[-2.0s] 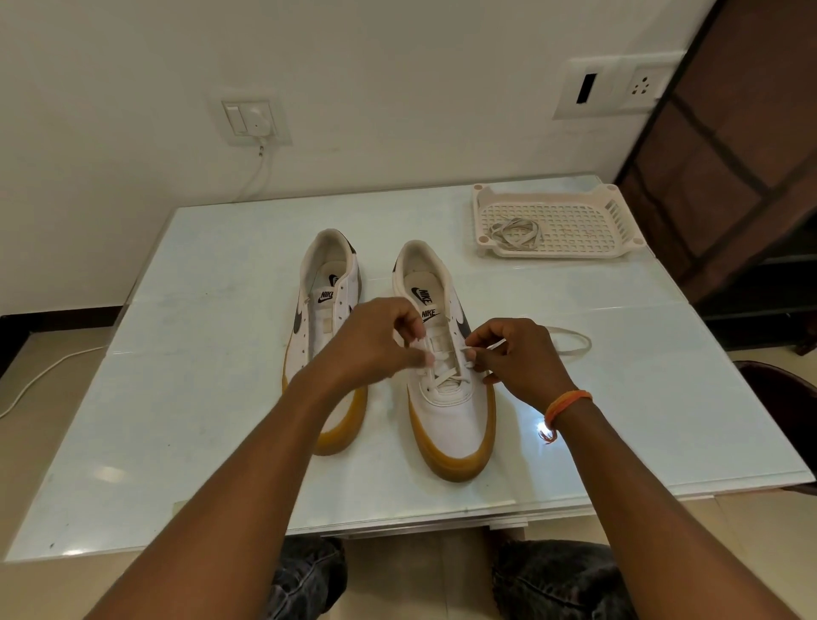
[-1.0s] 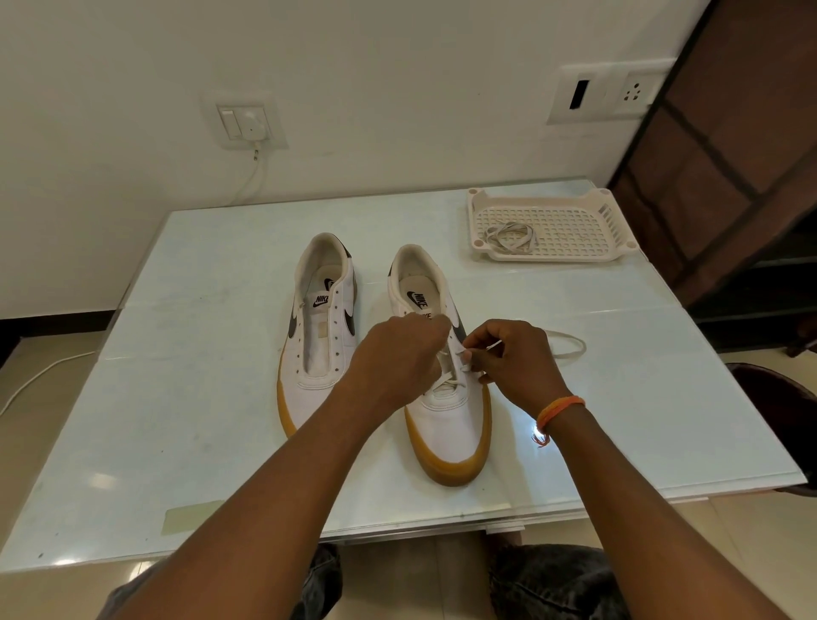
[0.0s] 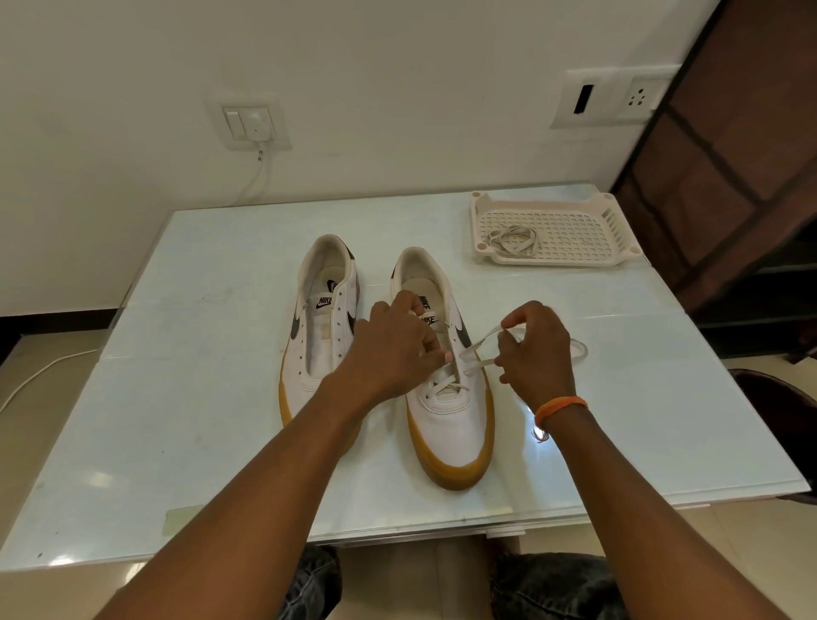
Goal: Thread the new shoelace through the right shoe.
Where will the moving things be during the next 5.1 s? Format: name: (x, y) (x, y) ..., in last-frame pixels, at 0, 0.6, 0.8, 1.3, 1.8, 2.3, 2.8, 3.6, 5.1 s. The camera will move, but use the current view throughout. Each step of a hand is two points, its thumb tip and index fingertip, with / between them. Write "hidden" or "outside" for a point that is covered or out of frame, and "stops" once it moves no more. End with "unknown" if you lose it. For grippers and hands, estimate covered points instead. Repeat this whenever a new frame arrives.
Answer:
white shoelace: (485, 353) (502, 339) (500, 337) (502, 336) (497, 334) (505, 363) (513, 353) (551, 356) (570, 377)
left hand: (447, 349)/(435, 354) (443, 354)/(445, 352) (447, 356)/(445, 351) (449, 364)/(444, 356) (445, 364)/(443, 355) (425, 318)/(444, 309) (465, 362)/(469, 352) (529, 320)/(538, 343) (601, 451)/(610, 459)
right hand: (501, 336)/(506, 325) (464, 350)/(469, 366) (467, 347)/(465, 361) (458, 346)/(465, 346) (469, 348)/(466, 342) (533, 336)/(532, 338) (521, 389)/(544, 374) (563, 337)/(557, 334) (654, 278)/(629, 267)

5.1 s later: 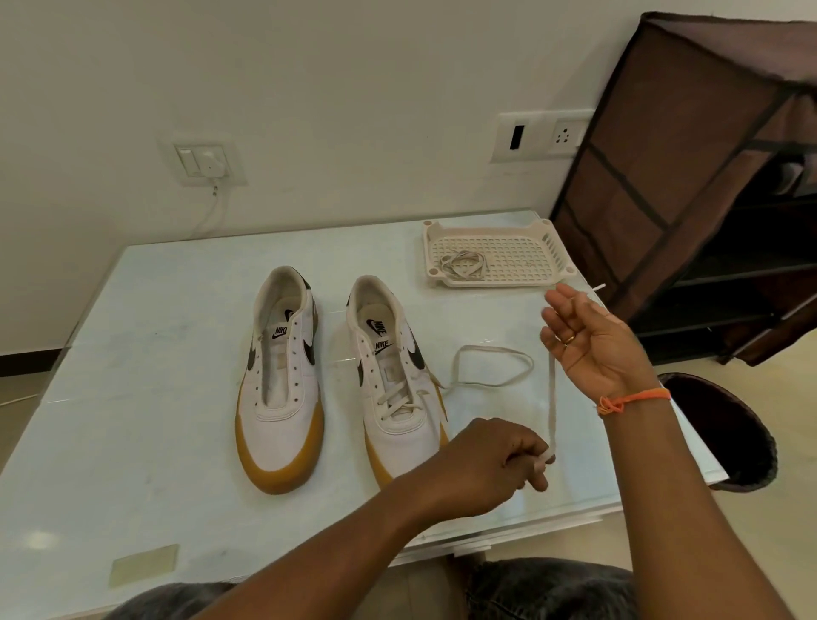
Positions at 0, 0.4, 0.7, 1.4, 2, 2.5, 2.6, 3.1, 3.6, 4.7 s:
white shoelace: (511, 390) (498, 384) (504, 403) (499, 385) (448, 403) (439, 399) (439, 399) (403, 385) (396, 394) (379, 388)
left hand: (539, 457)/(548, 463) (414, 324)/(431, 313) (395, 318)/(415, 314) (387, 331)/(398, 332) (425, 339)/(446, 319) (417, 325)/(419, 323) (410, 321)/(413, 320) (360, 384)/(362, 386) (369, 390)/(369, 390) (298, 367)/(303, 367)
right hand: (576, 296)/(555, 287) (573, 287)/(552, 287) (661, 265)/(643, 261) (553, 283)/(552, 279) (431, 353)/(419, 367) (422, 341)/(418, 332) (414, 334)/(414, 330) (397, 382)/(402, 377) (389, 383)/(393, 385) (384, 386)/(392, 384)

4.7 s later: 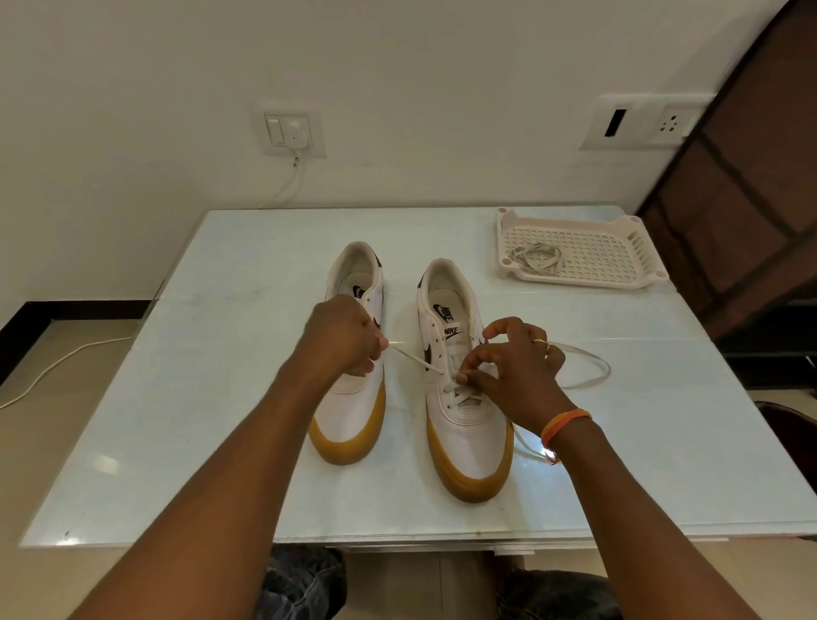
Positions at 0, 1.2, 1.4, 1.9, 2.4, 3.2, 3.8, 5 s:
white shoelace: (449, 376) (449, 375) (424, 359) (434, 370) (437, 368) (424, 360) (445, 375) (449, 375)
left hand: (371, 344)/(376, 344) (367, 294)/(368, 310) (317, 269)/(321, 283) (429, 368)/(401, 386) (416, 342)/(421, 351) (325, 279)/(331, 285) (436, 372)/(429, 358) (426, 359)/(424, 364)
right hand: (454, 374)/(463, 373) (529, 371)/(465, 349) (528, 369)/(466, 350) (520, 372)/(461, 354) (514, 370)/(463, 355) (485, 361)/(459, 354) (463, 388)/(465, 374) (484, 372)/(466, 370)

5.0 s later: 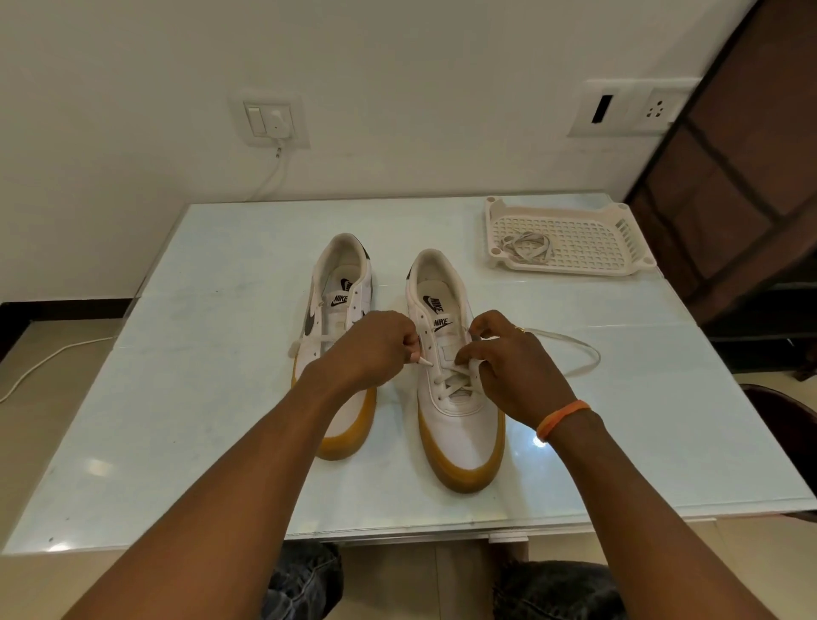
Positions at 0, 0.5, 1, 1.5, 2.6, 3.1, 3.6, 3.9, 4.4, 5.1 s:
white shoelace: (439, 367) (434, 365) (511, 371) (552, 315) (554, 366) (455, 352) (440, 362) (440, 365) (440, 367) (429, 353)
left hand: (415, 351)/(413, 356) (380, 337)/(394, 305) (504, 365)/(509, 331) (520, 321)/(519, 328) (523, 383)/(528, 376) (435, 326)/(418, 355) (424, 328)/(418, 348) (425, 328)/(421, 347) (436, 332)/(431, 350) (374, 305)/(371, 321)
right hand: (474, 362)/(457, 361) (503, 359)/(490, 324) (515, 354)/(502, 355) (648, 283)/(626, 280) (613, 279)/(589, 286) (467, 335)/(461, 334) (457, 347)/(451, 356) (450, 350)/(445, 348) (452, 347)/(447, 356) (456, 352)/(462, 361)

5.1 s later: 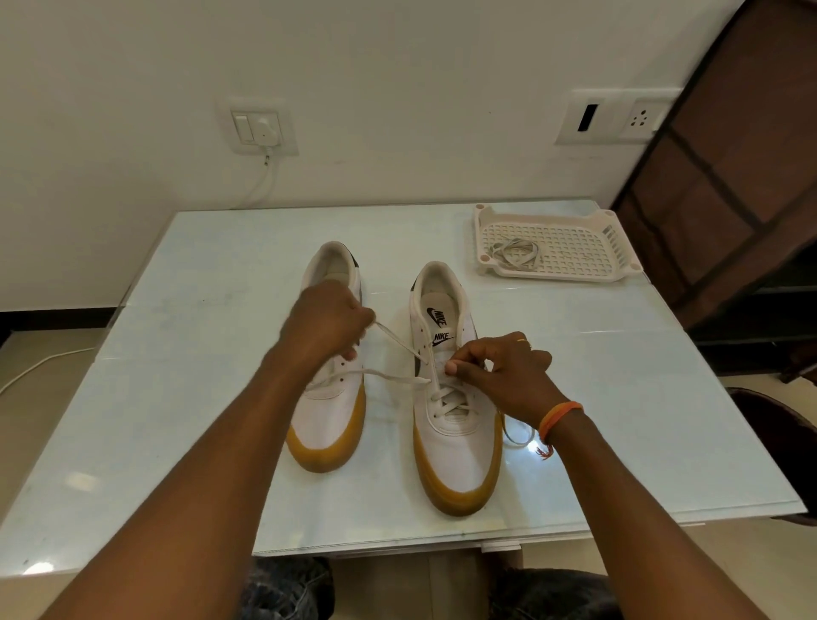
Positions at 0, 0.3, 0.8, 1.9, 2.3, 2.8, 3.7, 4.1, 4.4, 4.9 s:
white shoelace: (419, 362) (417, 357) (435, 368) (436, 373) (439, 368) (439, 373) (433, 368) (432, 367) (425, 363) (415, 368)
left hand: (363, 314)/(359, 331) (338, 284)/(337, 292) (417, 339)/(408, 361) (425, 345)/(415, 363) (423, 341)/(419, 359) (409, 334)/(407, 341) (384, 305)/(389, 318) (382, 305)/(392, 318) (377, 302)/(389, 315) (398, 308)/(388, 340)
right hand: (445, 360)/(451, 370) (447, 360)/(447, 368) (506, 357)/(450, 333) (457, 403)/(473, 389) (475, 351)/(472, 369) (486, 366)/(489, 364) (473, 369)/(466, 370) (477, 354)/(472, 339) (483, 366)/(440, 343) (493, 364)/(463, 353)

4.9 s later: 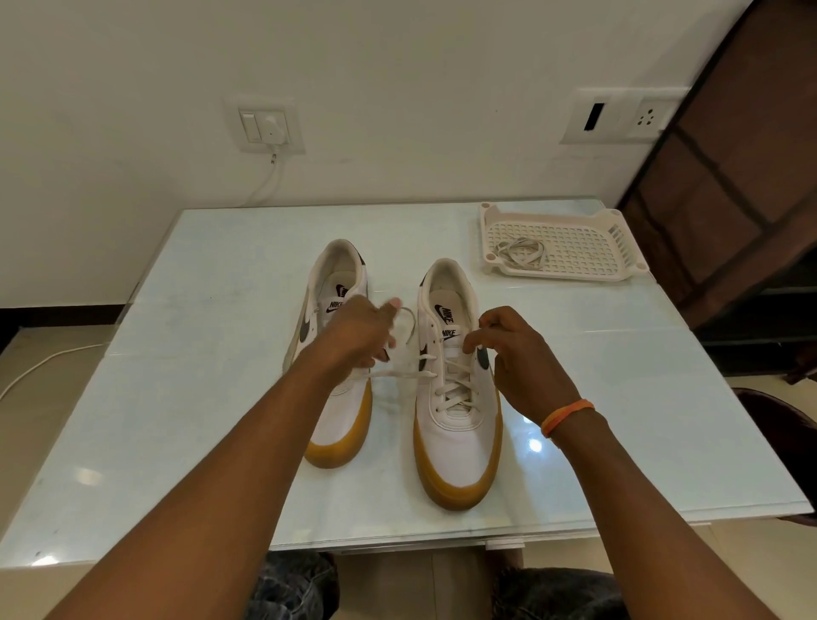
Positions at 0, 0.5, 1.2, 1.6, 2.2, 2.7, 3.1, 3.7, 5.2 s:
white shoelace: (421, 366) (417, 365) (391, 335) (425, 371) (452, 357) (434, 354) (455, 363) (458, 354) (462, 371)
left hand: (405, 306)/(395, 337) (416, 343)/(406, 359) (405, 272)/(420, 263) (445, 318)/(461, 330) (442, 355)/(441, 364) (421, 353)/(412, 354) (469, 330)/(469, 323) (460, 329)/(460, 326) (468, 358)/(468, 348)
right hand: (499, 362)/(469, 350) (459, 355)/(445, 326) (385, 387)/(388, 364) (461, 305)/(433, 317) (487, 311)/(473, 305) (482, 331)/(468, 333) (484, 329)/(482, 329) (491, 320)/(486, 335) (480, 363)/(480, 356)

